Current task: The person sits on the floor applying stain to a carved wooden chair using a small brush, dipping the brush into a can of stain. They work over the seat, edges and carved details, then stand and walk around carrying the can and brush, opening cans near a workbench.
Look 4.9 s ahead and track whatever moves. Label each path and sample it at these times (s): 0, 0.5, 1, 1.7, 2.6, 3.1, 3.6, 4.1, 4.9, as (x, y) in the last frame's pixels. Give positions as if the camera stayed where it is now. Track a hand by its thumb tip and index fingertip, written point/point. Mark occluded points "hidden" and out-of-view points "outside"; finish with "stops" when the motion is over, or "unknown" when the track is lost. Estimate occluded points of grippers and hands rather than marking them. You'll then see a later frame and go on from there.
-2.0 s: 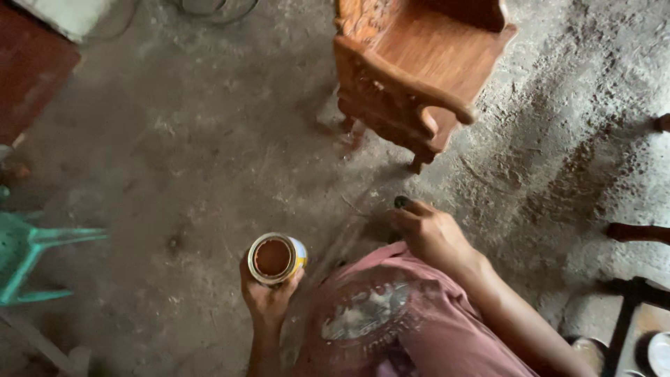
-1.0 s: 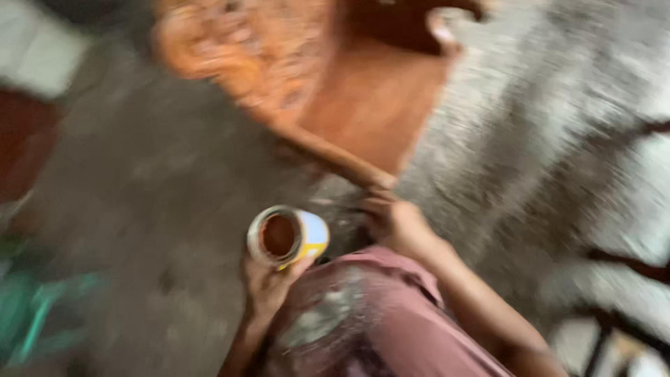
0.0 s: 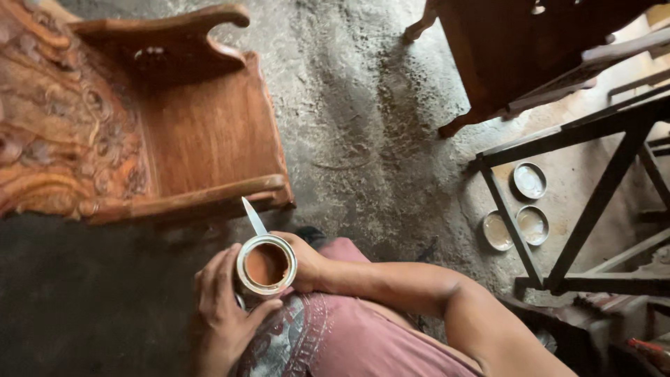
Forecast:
yellow and white stain can: (267, 265) (219, 287) (222, 277) (208, 288) (191, 286) (188, 251) (204, 303) (200, 309) (197, 300)
round metal can lid: hidden hidden hidden (204, 312) (186, 306) (184, 273) (204, 325) (201, 329) (195, 321)
small knife with black handle: (254, 219) (184, 257) (178, 265) (183, 273) (196, 238) (210, 207) (220, 185) (218, 199) (206, 221)
left hand: (280, 300)/(234, 245) (238, 303)/(187, 271) (227, 257)/(175, 242) (230, 295)/(178, 295) (211, 283)/(152, 300) (213, 252)/(151, 265) (225, 296)/(175, 324) (222, 301)/(171, 331) (216, 296)/(167, 322)
right hand: (263, 247)/(255, 246) (197, 285)/(195, 285) (202, 274)/(207, 270) (207, 269)/(212, 267) (213, 226)/(210, 228) (232, 196)/(225, 196) (229, 173)/(215, 193) (222, 191)/(215, 207) (213, 216)/(203, 224)

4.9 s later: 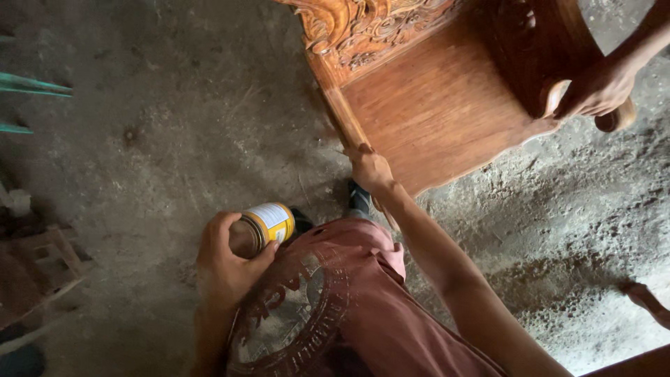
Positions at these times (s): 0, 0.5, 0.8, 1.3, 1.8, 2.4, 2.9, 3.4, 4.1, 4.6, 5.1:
yellow and white stain can: (264, 227) (266, 226) (265, 233) (255, 237) (257, 234) (249, 227) (230, 266) (287, 334) (314, 328) (321, 329) (320, 293)
round metal can lid: (244, 237) (246, 235) (245, 242) (234, 248) (236, 245) (229, 228) (210, 266) (262, 336) (296, 372) (302, 375) outside
small knife with black handle: (347, 153) (366, 111) (378, 84) (332, 77) (353, 102) hidden hidden (310, 257) (311, 264) (320, 261) (313, 253)
left hand: (272, 241)/(236, 212) (276, 240)/(239, 210) (273, 248)/(238, 217) (262, 252)/(227, 223) (264, 247)/(229, 219) (254, 240)/(230, 204) (234, 279)/(213, 245) (288, 344)/(272, 317) outside/(309, 357) outside/(326, 368) outside
right hand: (354, 158)/(342, 150) (352, 156)/(342, 147) (382, 88)/(379, 87) (336, 79)/(335, 70) (358, 103)/(356, 104) (372, 186)/(380, 177) (327, 255)/(331, 246) (325, 264)/(311, 259) (341, 276)/(311, 275) (351, 276)/(319, 273) (348, 261)/(319, 267)

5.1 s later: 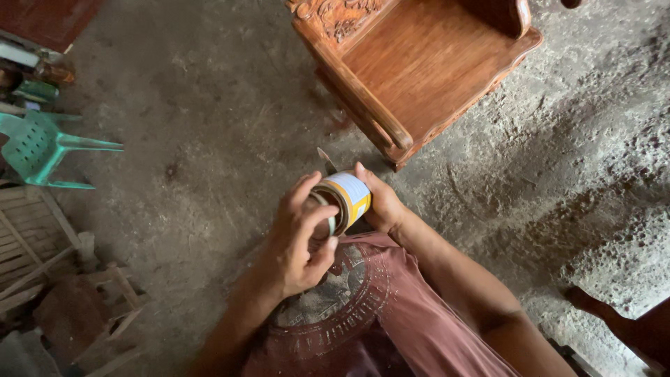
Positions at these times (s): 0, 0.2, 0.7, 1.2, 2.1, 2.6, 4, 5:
yellow and white stain can: (342, 201) (325, 208) (272, 212) (200, 235) (159, 170) (193, 105) (347, 48) (350, 41)
round metal can lid: (321, 215) (268, 222) (227, 239) (173, 261) (137, 190) (163, 97) (343, 53) (347, 45)
small knife with black handle: (328, 162) (314, 166) (270, 173) (255, 149) (233, 114) (218, 82) (379, 97) (390, 77)
left hand: (332, 236)/(327, 204) (291, 238)/(269, 215) (283, 237)/(217, 203) (219, 252)/(173, 231) (180, 182)/(130, 161) (201, 116)/(155, 61) (348, 68)/(350, 31) (353, 58)/(350, 22)
right hand: (360, 162)/(336, 177) (351, 165)/(323, 182) (301, 172)/(277, 192) (254, 193)/(245, 218) (230, 132)/(239, 127) (200, 124)/(207, 105) (390, 102)/(386, 100) (364, 90)/(364, 90)

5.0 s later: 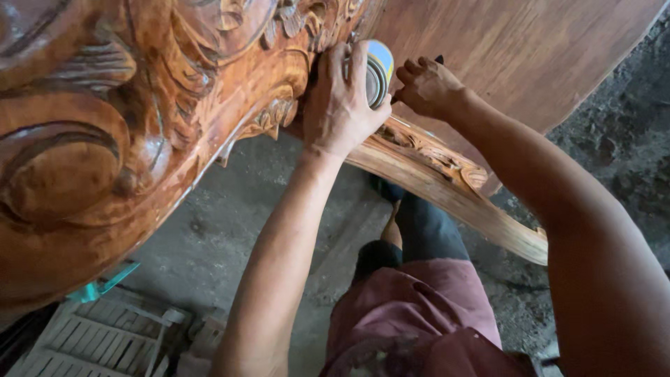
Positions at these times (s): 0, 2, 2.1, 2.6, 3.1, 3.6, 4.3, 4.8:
yellow and white stain can: (373, 73) (370, 74) (371, 74) (371, 66) (364, 132) (263, 267) outside outside
round metal can lid: (370, 84) (369, 87) (370, 87) (366, 76) (338, 143) (233, 259) outside outside
small knife with black handle: (439, 60) hidden hidden (481, 100) (491, 177) (383, 232) (453, 316) outside
left hand: (386, 97)/(363, 42) (387, 100)/(362, 43) (384, 101)/(362, 45) (384, 88)/(366, 29) (373, 154)/(335, 97) (266, 272)/(236, 228) outside outside
right hand: (399, 99)/(399, 96) outside outside (498, 117)/(486, 96) (514, 207)/(499, 183) (389, 260)/(394, 246) (436, 335)/(422, 311) outside

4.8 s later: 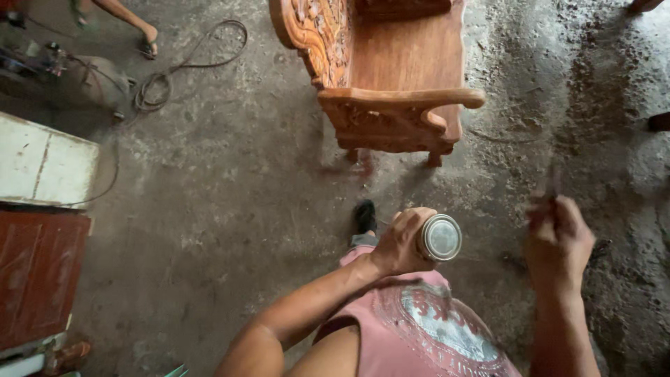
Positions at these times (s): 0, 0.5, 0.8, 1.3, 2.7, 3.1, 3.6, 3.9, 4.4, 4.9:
yellow and white stain can: (438, 239) (366, 238) (313, 256) (292, 258) (273, 177) (257, 123) (239, 76) (217, 42) (154, 5) (151, 7)
round metal can lid: (443, 237) (368, 234) (314, 253) (294, 256) (282, 160) (264, 105) (246, 62) (222, 26) outside outside
small knife with black handle: (553, 184) (390, 209) (311, 234) (291, 235) hidden (259, 85) (216, 39) (193, 14) outside outside
left hand: (437, 260)/(434, 213) (381, 260)/(360, 219) (325, 277)/(307, 240) (302, 275)/(289, 240) (217, 191)/(217, 193) (84, 156)/(90, 165) (117, 93)/(121, 99) (88, 56)/(89, 62) (83, 20)/(85, 19) (97, 13)/(98, 23)
right hand: (536, 209)/(529, 198) (392, 230)/(401, 225) (311, 262)/(328, 237) (278, 277)/(300, 234) (272, 174)/(277, 153) (251, 119)/(267, 104) (233, 73)/(251, 60) (210, 37)/(228, 21) (147, 1)/outside (143, 2)/outside

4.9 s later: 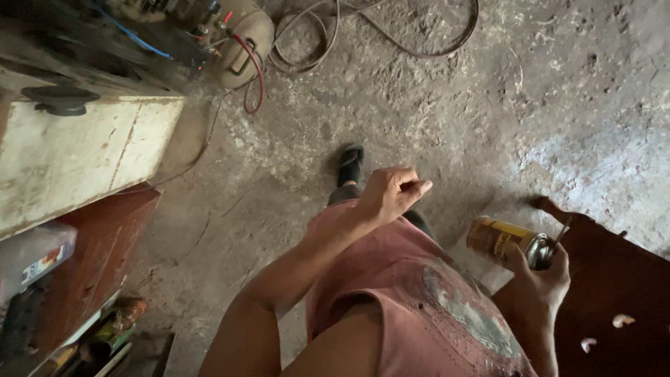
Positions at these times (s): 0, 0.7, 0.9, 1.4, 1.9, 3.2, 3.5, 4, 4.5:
yellow and white stain can: (510, 243) (458, 218) (451, 219) (436, 214) (437, 210) outside outside outside outside
round metal can lid: (541, 252) (476, 219) (467, 219) (451, 213) (451, 209) outside outside outside outside
small knife with black handle: (562, 232) (483, 198) (470, 196) (454, 189) (453, 185) (440, 305) (448, 332) outside outside
left hand: (428, 184)/(413, 187) (443, 243)/(449, 190) (437, 245)/(440, 193) (425, 241)/(428, 189) (426, 234)/(428, 186) outside outside outside outside
right hand: (513, 249)/(538, 240) (445, 226)/(479, 199) (438, 227)/(473, 198) (424, 224)/(461, 191) (425, 221)/(458, 187) (439, 323)/(430, 306) (444, 343)/(429, 335) outside outside

